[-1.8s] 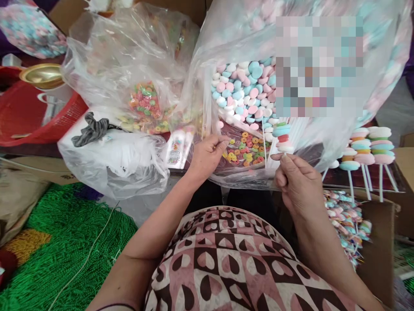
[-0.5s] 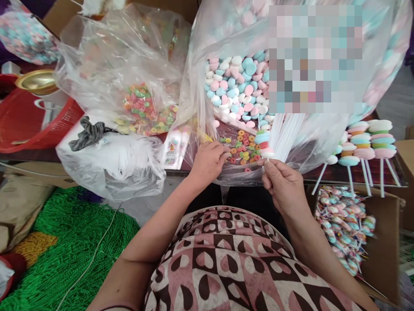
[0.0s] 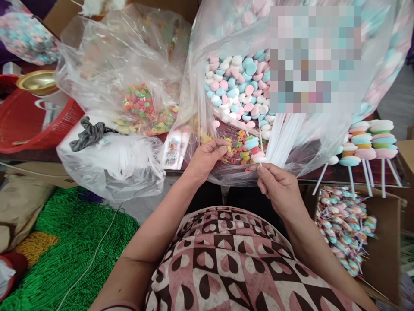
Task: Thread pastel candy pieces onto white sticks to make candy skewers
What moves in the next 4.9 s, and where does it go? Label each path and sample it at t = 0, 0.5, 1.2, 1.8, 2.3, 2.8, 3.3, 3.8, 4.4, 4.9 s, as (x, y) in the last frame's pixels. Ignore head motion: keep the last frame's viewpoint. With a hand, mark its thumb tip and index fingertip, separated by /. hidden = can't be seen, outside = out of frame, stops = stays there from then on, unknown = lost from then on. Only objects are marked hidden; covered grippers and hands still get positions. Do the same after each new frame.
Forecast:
white stick stacked with pastel candies: (256, 152) (261, 150) (262, 150) (244, 162) (246, 162) (244, 164) (253, 163) (280, 149) (273, 152) (255, 160)
green candy ring: hidden hidden (232, 152) (230, 146) (239, 146) (237, 149) (244, 149) (275, 132) (268, 135) (248, 147)
left hand: (228, 147)/(231, 146) (229, 155)/(230, 151) (235, 150)/(234, 153) (232, 141)/(226, 142) (238, 148)/(239, 143) (234, 148)/(232, 147) (222, 143)/(224, 141) (237, 147)/(241, 144) (233, 151)/(235, 150) (237, 141)/(232, 143)
right hand: (259, 166)/(252, 170) (261, 164)/(254, 167) (262, 164)/(255, 167) (251, 176)/(242, 180) (250, 177)/(240, 181) (249, 179)/(240, 183) (259, 177)/(251, 182) (280, 164)/(271, 167) (274, 165)/(265, 169) (260, 176)/(250, 179)

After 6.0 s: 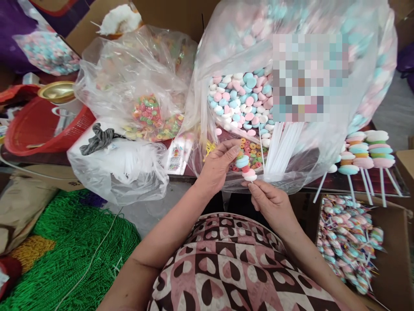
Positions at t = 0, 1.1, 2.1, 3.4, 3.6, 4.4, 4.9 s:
white stick stacked with pastel candies: (246, 169) (242, 165) (278, 156) (269, 135) (261, 138) (254, 163) (251, 172)
green candy ring: (241, 156) hidden (279, 143) (270, 120) (260, 123) (249, 150) (244, 160)
orange candy ring: (238, 149) (236, 154) (279, 140) (270, 116) (260, 120) (247, 147) (243, 157)
blue and white candy piece: hidden hidden hidden (251, 153) (250, 155) (234, 145) (236, 145)
left hand: (240, 146)/(240, 145) (236, 147)/(243, 157) (245, 124)/(246, 127) (252, 149)/(251, 152) (250, 152)/(250, 153) (238, 144)/(234, 141) (236, 142)/(233, 139)
right hand: (250, 185)/(242, 187) (241, 175)/(238, 186) (280, 169)/(267, 168) (257, 150)/(257, 152) (255, 152)/(254, 156) (259, 176)/(249, 180) (256, 185)/(246, 186)

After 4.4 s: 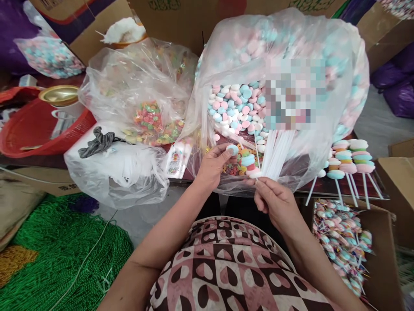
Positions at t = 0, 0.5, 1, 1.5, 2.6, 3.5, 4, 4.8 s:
white stick stacked with pastel candies: (251, 168) (248, 176) (247, 178) (248, 173) (238, 172) (341, 163) (337, 163) (337, 163)
green candy ring: (246, 155) (242, 165) (240, 166) (240, 163) (232, 161) hidden hidden hidden
orange candy ring: (245, 152) (241, 162) (239, 163) (239, 160) (231, 158) hidden hidden hidden
blue and white candy piece: (232, 150) (234, 150) (234, 153) (233, 155) (232, 154) (344, 144) (340, 145) (340, 145)
thin white stick: hidden hidden hidden hidden hidden hidden (264, 162) (254, 148)
left hand: (236, 149)/(232, 146) (234, 147)/(231, 145) (235, 155)/(234, 150) (234, 154)/(234, 151) (236, 143)/(234, 148) (227, 144)/(227, 139) (239, 166)/(246, 163) (239, 156)/(243, 148)
right hand: (256, 180)/(246, 184) (253, 188)/(243, 190) (251, 188)/(241, 191) (254, 184)/(245, 187) (242, 182)/(233, 189) (336, 180)/(328, 186) (269, 159)/(265, 154) (259, 159)/(256, 151)

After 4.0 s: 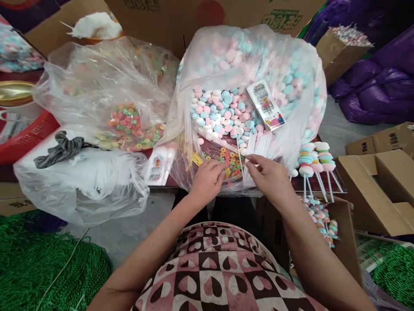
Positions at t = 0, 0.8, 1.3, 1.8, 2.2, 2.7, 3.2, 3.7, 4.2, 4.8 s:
thin white stick: (246, 166) (237, 153) (234, 176) (246, 189) (241, 172) (244, 170) (262, 192) (261, 155) (254, 155) (244, 154)
pink candy piece: (201, 141) (201, 141) (201, 141) (201, 141) (201, 141) (201, 141) (201, 141) (202, 140) (203, 139) (221, 159)
left hand: (223, 170)/(230, 167) (222, 160)/(226, 152) (226, 157)/(228, 150) (231, 158)/(229, 156) (216, 149)/(213, 147) (215, 154)/(213, 152) (253, 187)/(252, 196) (201, 140)/(204, 141) (205, 142)/(208, 137) (223, 156)/(219, 155)
right hand: (250, 162)/(247, 158) (241, 163)/(238, 156) (235, 183)/(229, 177) (238, 175)/(227, 174) (247, 174)/(239, 170) (250, 174)/(245, 168) (267, 166)/(262, 160) (255, 151)/(249, 151) (239, 142)/(239, 141) (229, 153)/(237, 161)

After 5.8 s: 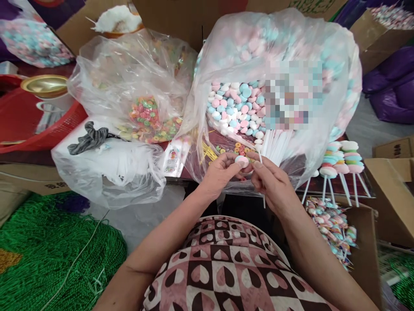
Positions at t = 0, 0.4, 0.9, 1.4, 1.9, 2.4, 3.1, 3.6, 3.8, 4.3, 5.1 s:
thin white stick: (263, 180) (261, 201) (264, 201) (262, 200) (246, 194) (269, 178) (262, 174) stops
pink candy piece: (241, 162) (238, 160) (243, 163) (245, 169) (237, 168) (265, 168) (261, 166) stops
blue candy piece: (239, 162) (235, 158) (239, 161) (242, 167) (235, 164) (265, 164) (260, 162) stops
red candy ring: hidden hidden hidden hidden hidden hidden hidden hidden (229, 176) (227, 174) (228, 167)
left hand: (247, 161)/(242, 161) (242, 158)/(238, 156) (245, 162)/(243, 158) (245, 171)/(247, 165) (237, 168)/(239, 163) (236, 173)/(241, 165) (231, 172)/(232, 168) (227, 167)/(231, 166) (227, 171)/(232, 172) (227, 175)/(229, 175) (227, 164)/(227, 167)
right hand: (253, 162)/(245, 154) (249, 182)/(238, 177) (251, 183)/(240, 179) (247, 181)/(236, 183) (243, 191)/(234, 195) (262, 172)/(256, 177) (258, 172)/(249, 174) stops

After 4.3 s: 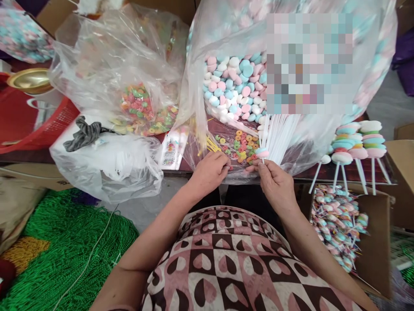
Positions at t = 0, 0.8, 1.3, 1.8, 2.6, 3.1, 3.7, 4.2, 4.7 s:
thin white stick: (264, 162) (263, 163) (262, 170) (248, 177) (255, 173) (276, 166) (255, 173) (277, 168) (273, 170)
pink candy piece: (263, 155) (262, 155) (260, 164) (246, 172) (253, 167) (275, 160) (254, 166) (276, 162) (271, 164)
blue candy piece: (262, 150) (262, 151) (258, 159) (243, 169) (251, 163) (274, 156) (251, 163) (274, 157) (270, 160)
red candy ring: (227, 165) (226, 157) (227, 150) (232, 150) (251, 157) (274, 150) (250, 158) (273, 151) (269, 154)
left hand: (226, 166)/(229, 166) (226, 155)/(226, 157) (229, 149)/(228, 150) (235, 150)/(232, 151) (238, 159)/(249, 154) (238, 150)/(237, 150) (230, 147)/(228, 148) (243, 148)/(242, 149) (224, 143)/(227, 143)
right hand: (258, 163)/(250, 163) (258, 163)/(251, 164) (257, 175)/(247, 173) (246, 180)/(236, 183) (254, 172)/(244, 177) (273, 167)/(262, 171) (255, 174)/(244, 177) (273, 169)/(263, 173) (269, 171)/(259, 175)

